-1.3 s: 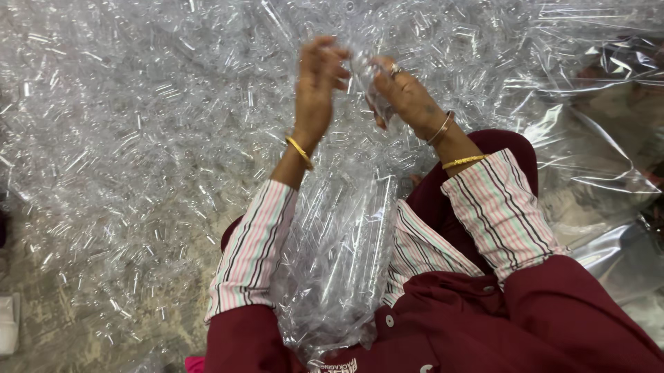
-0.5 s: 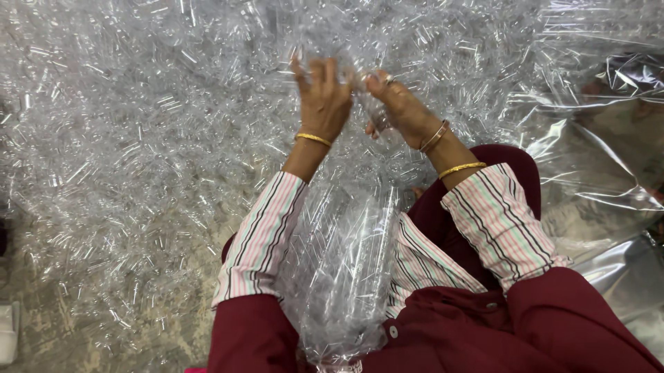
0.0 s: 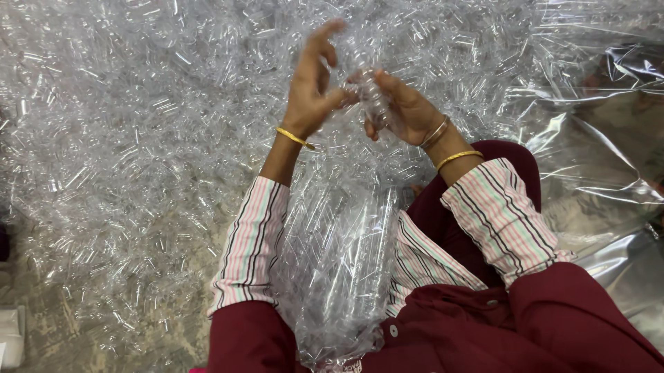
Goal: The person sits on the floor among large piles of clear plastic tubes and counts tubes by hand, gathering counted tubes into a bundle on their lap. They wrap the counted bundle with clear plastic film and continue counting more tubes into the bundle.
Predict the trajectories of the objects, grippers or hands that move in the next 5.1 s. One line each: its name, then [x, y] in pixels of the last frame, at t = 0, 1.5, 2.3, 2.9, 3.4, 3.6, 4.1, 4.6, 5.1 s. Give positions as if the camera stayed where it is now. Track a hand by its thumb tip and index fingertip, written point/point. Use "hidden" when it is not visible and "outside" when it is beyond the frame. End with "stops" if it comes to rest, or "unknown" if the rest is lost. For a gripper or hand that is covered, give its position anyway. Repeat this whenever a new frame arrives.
clear plastic bag of stacked tubes: [336, 271] [336, 271] [336, 271] [336, 271] [336, 271] [336, 271] [336, 271] [335, 269] [325, 255]
row of clear plastic tubes: [371, 88] [412, 64] [417, 59] [391, 67] [367, 101] [307, 109] [266, 200] [277, 296] [298, 243]
left hand: [350, 92]/[338, 33] [350, 70]/[334, 47] [363, 85]/[353, 71] [294, 39]/[280, 34] [284, 82]/[310, 68] [219, 105]/[243, 69] [220, 237]/[195, 203] [259, 314]/[237, 284] [302, 320]/[285, 303]
right hand: [383, 72]/[350, 82] [444, 33]/[399, 43] [447, 32]/[403, 40] [406, 51]/[373, 58] [402, 74]/[357, 89] [369, 119]/[340, 132] [335, 197]/[335, 153] [370, 304]/[350, 305] [322, 323]/[264, 316]

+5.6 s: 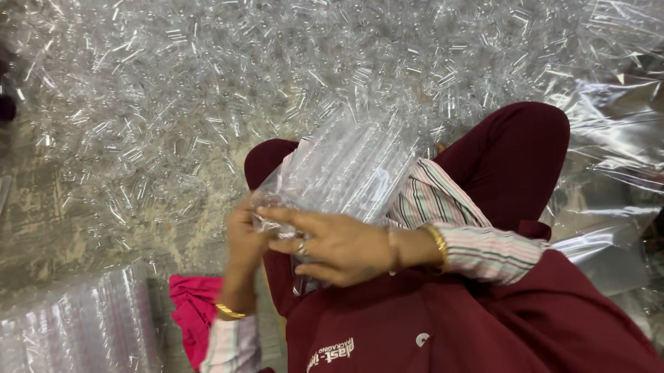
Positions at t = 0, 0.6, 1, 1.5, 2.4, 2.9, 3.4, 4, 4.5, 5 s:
row of clear plastic tubes: hidden hidden hidden [397, 52] [389, 62] [379, 74] [378, 70] [417, 33] [385, 65] [377, 60]
left hand: [276, 214]/[273, 208] [231, 116]/[230, 126] [301, 72]/[284, 64] [328, 35]/[318, 13] [371, 72]/[363, 31] [347, 84]/[359, 61] [351, 81]/[365, 44] [372, 103]/[369, 72] [355, 66]/[363, 46] [374, 58]/[375, 30]
right hand: [305, 270]/[276, 243] [432, 40]/outside [408, 50]/[426, 10] [382, 73]/[384, 27] [390, 77]/[371, 35] [388, 96]/[370, 55] [382, 84]/[373, 48] [429, 23]/[409, 22] [386, 76]/[384, 67] [389, 72]/[376, 53]

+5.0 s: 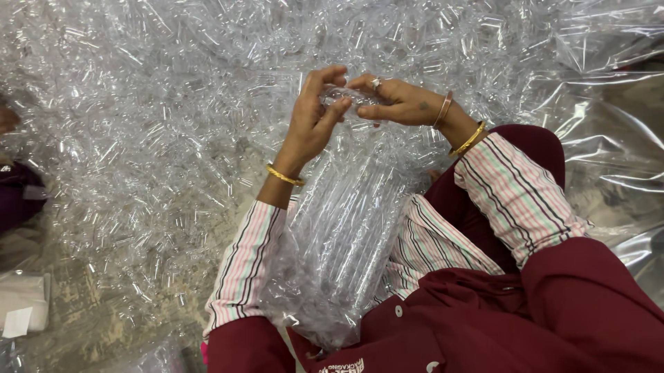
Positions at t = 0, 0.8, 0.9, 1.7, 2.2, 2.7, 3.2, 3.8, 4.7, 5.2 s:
clear plastic bag of stacked tubes: [335, 249] [335, 249] [335, 249] [335, 249] [335, 249] [335, 249] [335, 249] [335, 249] [349, 244] [336, 238]
row of clear plastic tubes: [351, 99] [387, 55] [384, 58] [403, 43] [414, 40] [401, 51] [385, 60] [308, 127] [274, 265] [304, 228]
left hand: [347, 101]/[342, 72] [341, 74]/[336, 54] [342, 69]/[333, 41] [308, 16]/outside [367, 93]/[363, 60] [299, 21]/[267, 7] [306, 34]/[302, 18] [259, 112]/[264, 78] [259, 305]/[239, 276] [301, 284]/[293, 267]
right hand: [365, 110]/[349, 90] [406, 28]/[368, 35] [409, 31]/[363, 40] [431, 8]/[386, 11] [447, 4]/[396, 7] [428, 14]/[381, 23] [419, 32]/[373, 44] [354, 137]/[329, 146] [354, 226]/[327, 238] [309, 320]/[261, 315]

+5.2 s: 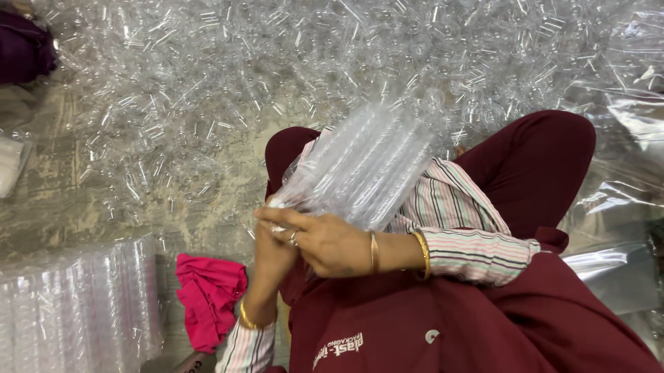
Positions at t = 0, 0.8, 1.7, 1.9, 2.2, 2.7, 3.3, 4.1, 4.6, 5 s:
clear plastic bag of stacked tubes: [351, 181] [353, 197] stops
row of clear plastic tubes: hidden hidden [457, 28] [460, 37] [406, 72] [403, 73] [392, 71] [461, 37] [448, 37] [456, 40]
left hand: [302, 217]/[298, 200] [251, 192]/[272, 194] [343, 62]/[329, 40] [368, 48]/[354, 17] [392, 72]/[390, 27] [382, 46]/[367, 6] [365, 44]/outside outside [417, 51]/[422, 10] [354, 59]/[343, 32]
right hand: [305, 247]/[265, 223] [383, 105]/[372, 95] [437, 32]/[439, 23] [469, 36]/[461, 27] [399, 93]/[406, 54] [393, 79]/[396, 67] [400, 78]/[388, 61] [491, 23]/[444, 19] [479, 20]/[432, 20] [490, 19]/[445, 16]

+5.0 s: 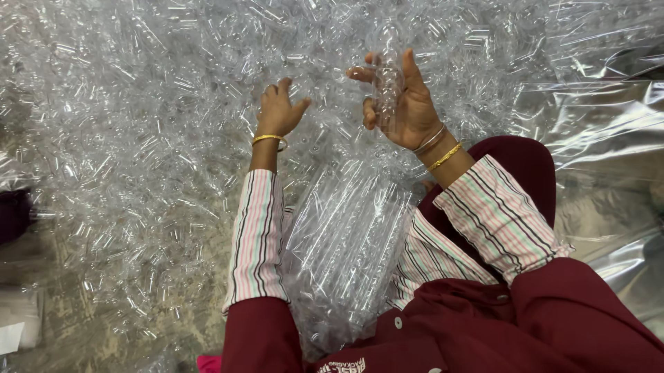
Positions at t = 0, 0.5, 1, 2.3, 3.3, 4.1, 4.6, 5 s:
clear plastic bag of stacked tubes: [347, 257] [347, 257] [347, 257] [347, 257] [339, 249] [337, 242] [341, 257] [341, 257]
row of clear plastic tubes: [389, 78] [374, 86] [378, 80] [284, 164] [276, 297] [311, 210] hidden hidden
left hand: [306, 104]/[287, 82] [318, 68]/[316, 42] [325, 113]/[313, 86] [240, 175]/[228, 133] [257, 341]/[236, 313] [293, 251]/[274, 243] [209, 194]/[219, 187] [276, 131]/[270, 136]
right hand: [415, 48]/[369, 60] [402, 64]/[358, 73] [404, 59]/[362, 69] [331, 174]/[320, 171] [348, 240]/[312, 249] [316, 338]/[271, 347] [357, 127]/[351, 109] [372, 105]/[384, 58]

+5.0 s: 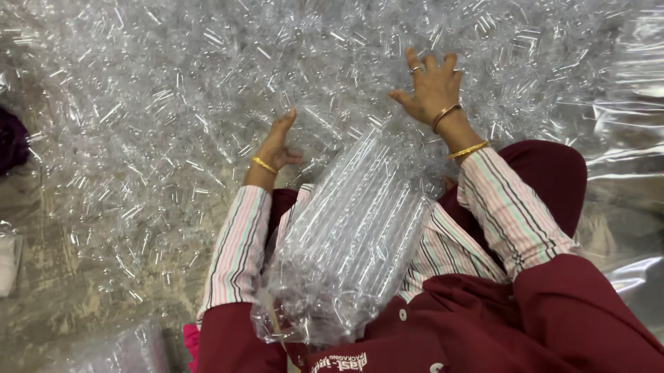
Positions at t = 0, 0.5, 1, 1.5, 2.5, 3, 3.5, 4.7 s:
row of clear plastic tubes: hidden [406, 69] [398, 69] [391, 81] [386, 92] [410, 67] [385, 74] [417, 62]
left hand: [292, 108]/[282, 113] [361, 77]/[345, 49] [356, 68]/[339, 41] [357, 85]/[347, 47] [392, 88]/[381, 37] [377, 87]/[371, 47] [391, 75]/[379, 40] [359, 58]/[341, 36]
right hand: [393, 97]/[413, 50] [384, 95]/[400, 50] [389, 78]/[395, 51] [388, 77]/[394, 65] [385, 94]/[370, 87] [416, 53]/[399, 53] [401, 74]/[383, 56] [439, 38]/[405, 49]

